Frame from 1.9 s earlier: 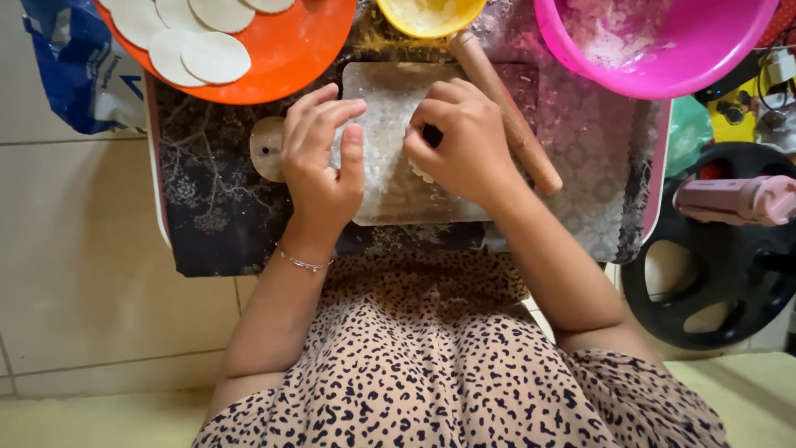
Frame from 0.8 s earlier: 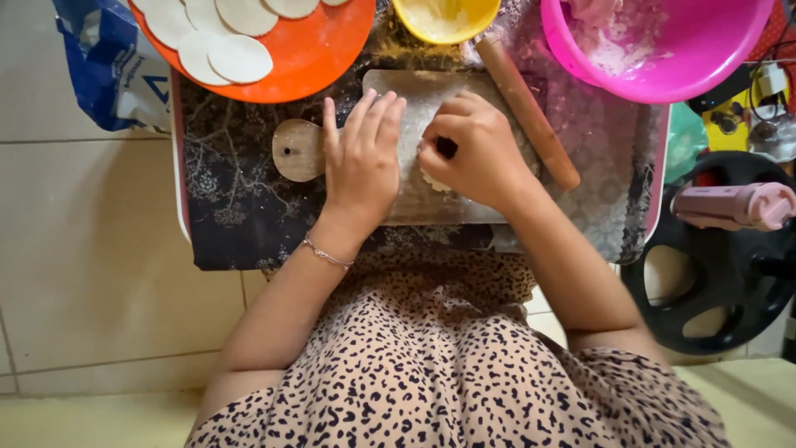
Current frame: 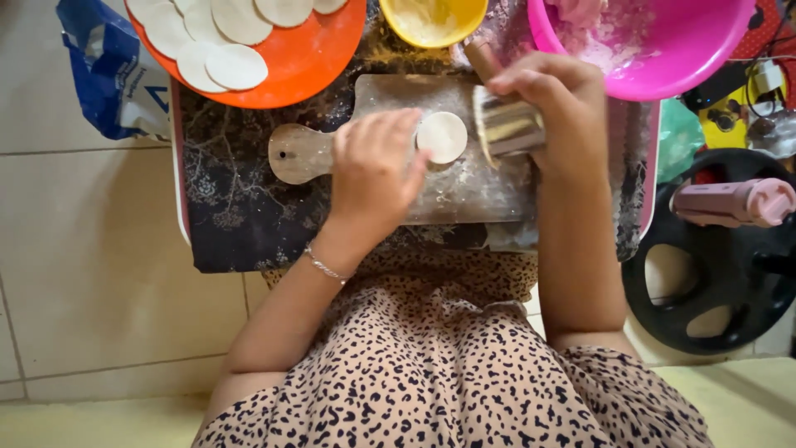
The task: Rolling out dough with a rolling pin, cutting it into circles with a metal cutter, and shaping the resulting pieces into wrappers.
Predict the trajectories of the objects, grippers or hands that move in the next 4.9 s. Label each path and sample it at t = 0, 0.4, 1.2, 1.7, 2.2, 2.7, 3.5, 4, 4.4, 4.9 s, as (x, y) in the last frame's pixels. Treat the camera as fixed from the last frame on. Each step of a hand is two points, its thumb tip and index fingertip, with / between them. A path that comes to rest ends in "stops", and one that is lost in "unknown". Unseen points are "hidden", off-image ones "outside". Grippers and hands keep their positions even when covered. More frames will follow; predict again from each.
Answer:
metal round cutter: (512, 126) (506, 163) (502, 173) (502, 173) (505, 165) (507, 157) (525, 134) (506, 148) (541, 147) (622, 132)
round dough wrapper: (442, 137) (447, 120) (445, 129) (444, 136) (398, 128) (263, 38) stops
dough trimming strip: (483, 129) (485, 178) (482, 175) (482, 175) (482, 175) (472, 159) (498, 134) (480, 124) (451, 145) (446, 100)
left hand: (429, 151)/(421, 114) (448, 148)/(452, 120) (431, 97)/(436, 112) (443, 137)/(431, 93) (376, 125)/(387, 101) (250, 19)/(251, 16) (294, 12)/(343, 35) (478, 134)/(480, 129) (446, 128)/(452, 130) (437, 133)/(447, 114)
right hand: (512, 77)/(501, 85) (496, 139)/(497, 140) (514, 116)/(518, 109) (455, 148)/(457, 133) (475, 174)/(484, 143) (487, 186)/(525, 124) (524, 154)/(560, 97) (475, 179)/(538, 108) (554, 166)/(573, 114) (583, 142)/(652, 106)

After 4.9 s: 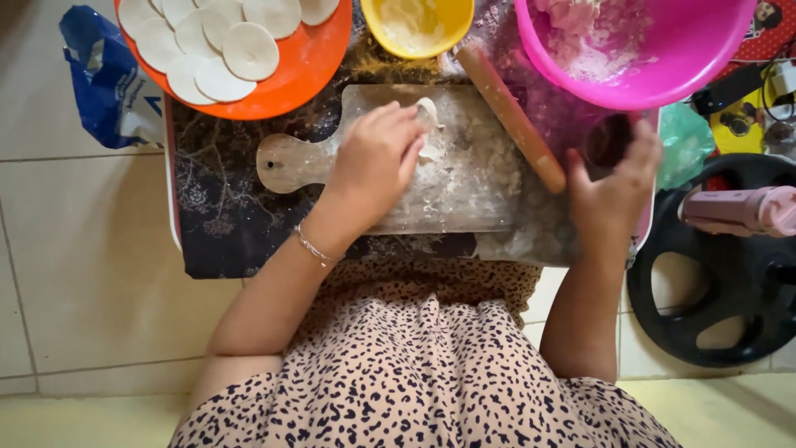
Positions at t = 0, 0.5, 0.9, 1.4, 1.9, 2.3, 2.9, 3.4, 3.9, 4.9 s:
dough trimming strip: (427, 115) (447, 135) (451, 139) (416, 127) (409, 132) (411, 133) (410, 136) (410, 136) (410, 136) (391, 119)
kitchen knife with green handle: hidden hidden hidden hidden hidden hidden hidden outside outside (480, 208)
wooden rolling pin: (511, 119) (514, 112) (529, 98) (538, 94) stops
left hand: (422, 146)/(432, 127) (442, 163)/(444, 119) (436, 151)/(444, 136) (403, 124)/(411, 115) (397, 126)/(406, 119) (399, 128)/(408, 121) (294, 118)/(311, 114) (283, 114)/(312, 104) (284, 105)/(307, 103) (380, 119)/(384, 113)
right hand: (571, 153)/(640, 118) (497, 156)/(529, 119) (528, 147)/(548, 114) (439, 165)/(447, 139) (433, 150)/(429, 144) (434, 132)/(438, 137) outside outside outside (520, 251)/(516, 222)

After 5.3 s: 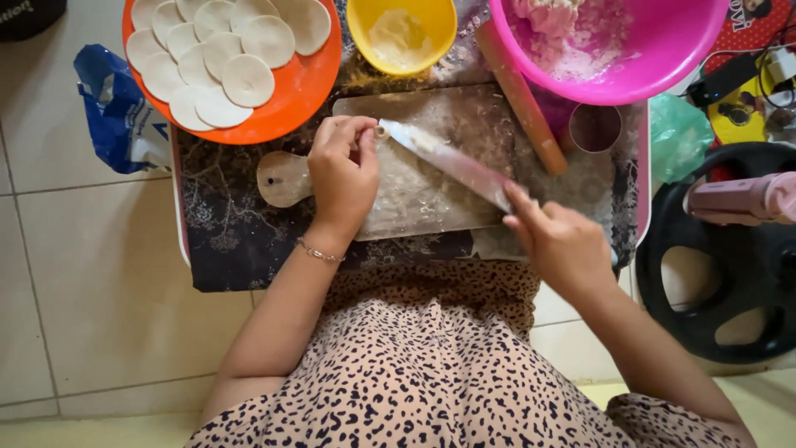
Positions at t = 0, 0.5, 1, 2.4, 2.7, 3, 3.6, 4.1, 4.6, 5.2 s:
dough trimming strip: (381, 131) (375, 124) (367, 121) (367, 121) (376, 124) (396, 122) (445, 116) outside hidden hidden
kitchen knife with green handle: (473, 175) (508, 144) outside hidden outside stops
lump of dough: (549, 12) (549, 12) (549, 12) (549, 12) (549, 12) (549, 12) (549, 12) (549, 12) (536, 1) outside
left hand: (371, 132)/(376, 126) (405, 138)/(400, 107) (328, 121)/(308, 94) (330, 147)/(321, 136) (391, 148)/(359, 102) (380, 134)/(370, 98) (445, 127)/(441, 104) (390, 99)/(394, 93) (368, 92)/(379, 91) (358, 91)/(374, 92)
right hand: (511, 219)/(508, 191) (540, 191)/(541, 161) outside unknown

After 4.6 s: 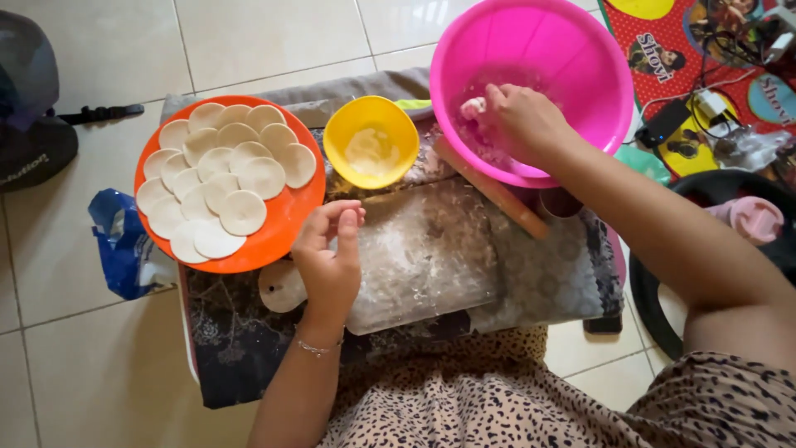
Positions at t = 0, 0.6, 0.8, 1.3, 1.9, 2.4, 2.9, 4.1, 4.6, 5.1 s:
lump of dough: (479, 109) (496, 81) (524, 56) (517, 63) (482, 100) (475, 110) (506, 80) (534, 65) (543, 77) (565, 65)
left hand: (349, 213)/(358, 208) (340, 213)/(354, 209) (336, 215)/(352, 211) (330, 219)/(346, 220) (321, 222)/(341, 224) stops
right hand: (483, 118)/(493, 112) (488, 91)/(480, 90) (496, 72)/(500, 77) (488, 81)/(496, 89) (480, 101)/(497, 122) (473, 121)/(474, 116) (478, 89)/(491, 100) (527, 81)/(526, 78) (547, 97)/(521, 60) (537, 95)/(543, 83)

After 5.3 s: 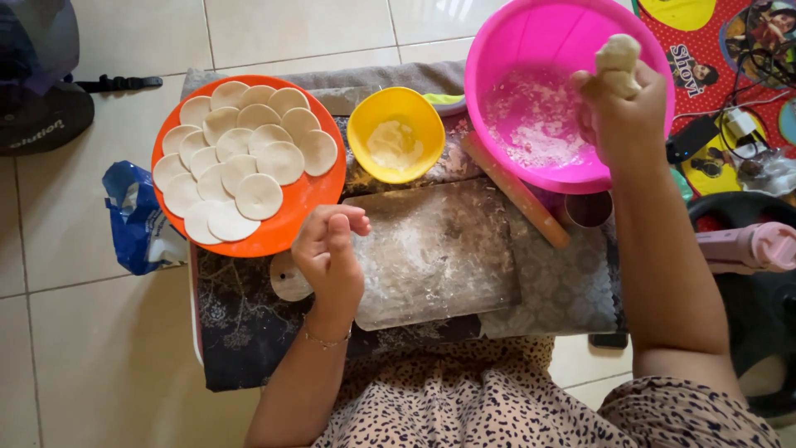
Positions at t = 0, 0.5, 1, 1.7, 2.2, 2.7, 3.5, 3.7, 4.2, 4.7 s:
lump of dough: (618, 67) (598, 74) (594, 108) (549, 109) (546, 120) (531, 118) (529, 127) (530, 127) (532, 125) (537, 130)
right hand: (582, 82)/(598, 92) (594, 58)/(582, 66) (614, 57)/(604, 14) (563, 83)/(554, 93) (569, 103)/(569, 96) (560, 123)/(564, 118) (588, 132)/(577, 142) (584, 131)/(576, 142) (577, 122)/(559, 121) (603, 91)/(584, 97)

